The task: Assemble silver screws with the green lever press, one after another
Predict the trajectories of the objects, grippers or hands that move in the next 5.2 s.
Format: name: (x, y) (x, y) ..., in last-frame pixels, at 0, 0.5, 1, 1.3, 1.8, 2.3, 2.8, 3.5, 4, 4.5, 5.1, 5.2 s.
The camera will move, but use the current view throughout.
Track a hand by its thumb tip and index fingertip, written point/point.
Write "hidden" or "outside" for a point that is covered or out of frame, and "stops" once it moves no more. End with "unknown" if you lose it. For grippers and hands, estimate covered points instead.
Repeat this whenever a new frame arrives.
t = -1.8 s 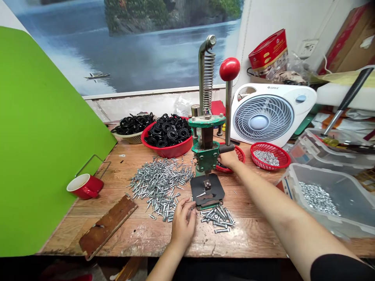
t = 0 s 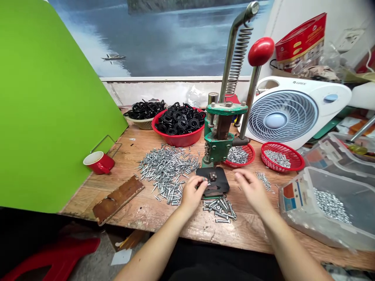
press lever with red ball knob: (253, 86) (254, 88) (254, 176) (248, 177) (241, 167) (238, 161) (276, 177) (255, 89) (251, 91) stops
left hand: (207, 184)/(208, 183) (216, 176)/(216, 174) (215, 176)/(216, 175) (215, 176)/(215, 174) (215, 176)/(215, 173) (215, 177)/(215, 172) (207, 171)/(209, 169) (204, 175)/(206, 177) (210, 190)/(210, 188) stops
right hand: (236, 176)/(233, 173) (286, 55)/(258, 58) (238, 249)/(250, 235) (230, 221)/(231, 217) (223, 202)/(224, 201) (219, 191)/(222, 191) (348, 219)/(308, 229) (297, 22)/(246, 54) (243, 148)/(242, 152) (239, 161)/(240, 159) (243, 159)/(243, 158) (240, 165)/(241, 162)

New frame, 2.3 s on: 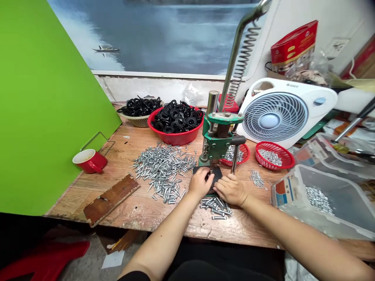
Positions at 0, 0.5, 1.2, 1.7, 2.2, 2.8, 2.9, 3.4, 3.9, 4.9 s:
press lever with red ball knob: (235, 160) (276, 173) (254, 90) (249, 91) stops
left hand: (212, 175)/(212, 170) (205, 169)/(207, 168) (202, 174)/(203, 176) (208, 188)/(208, 186) (207, 188)/(210, 184) (207, 189)/(210, 185) (207, 189)/(210, 185) (206, 189)/(209, 185) (203, 187)/(206, 183) (210, 174)/(212, 173)
right hand: (216, 189)/(219, 188) (343, 210)/(307, 221) (298, 27)/(248, 54) (240, 147)/(239, 151) (235, 159)/(236, 158) (239, 158)/(239, 157) (236, 163)/(237, 161) (245, 158)/(243, 158) (236, 161)/(239, 162) (252, 161)/(249, 156)

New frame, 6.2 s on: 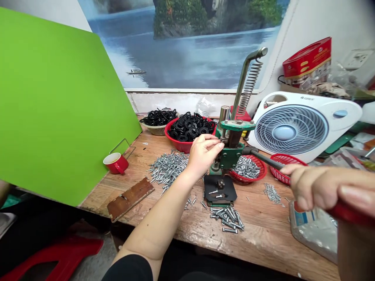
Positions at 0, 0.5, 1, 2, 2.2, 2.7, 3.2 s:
press lever with red ball knob: (280, 166) (280, 164) (280, 162) (264, 106) stops
silver screw: (213, 192) (213, 192) (213, 192) (213, 192) (214, 192) (216, 191) (216, 177)
left hand: (223, 145)/(223, 144) (219, 146)/(222, 141) (223, 144)/(223, 142) (218, 208)/(219, 204) (228, 205)/(229, 202) (217, 191)/(218, 189) (215, 175)/(218, 176)

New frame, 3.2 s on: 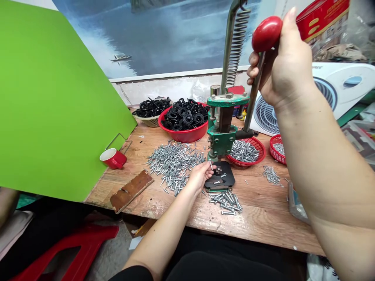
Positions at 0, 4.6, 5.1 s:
left hand: (210, 163)/(213, 163) (218, 172)/(219, 163) (218, 172)/(220, 163)

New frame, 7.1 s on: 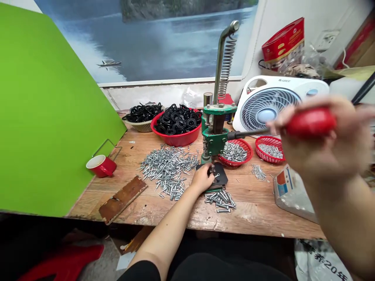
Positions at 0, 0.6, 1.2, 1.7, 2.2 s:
press lever with red ball knob: (267, 130) (243, 88) stops
silver screw: hidden hidden hidden (185, 179) (194, 174)
left hand: (211, 174)/(214, 165) (211, 175)/(214, 165) (205, 178)/(207, 176) (186, 181)/(187, 177) (194, 173)/(195, 173)
right hand: (332, 114)/(287, 108) (215, 169)/(212, 168) (221, 177)/(218, 180) (219, 173)/(214, 171) (214, 174)/(210, 166)

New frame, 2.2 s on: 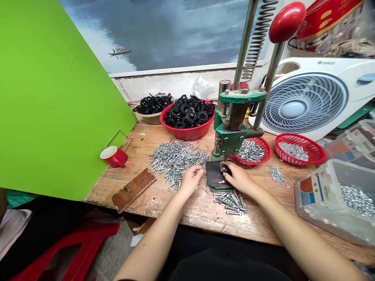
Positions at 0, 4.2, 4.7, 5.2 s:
press lever with red ball knob: (271, 70) hidden hidden (263, 175)
left hand: (203, 170)/(204, 170) (223, 172)/(225, 164) stops

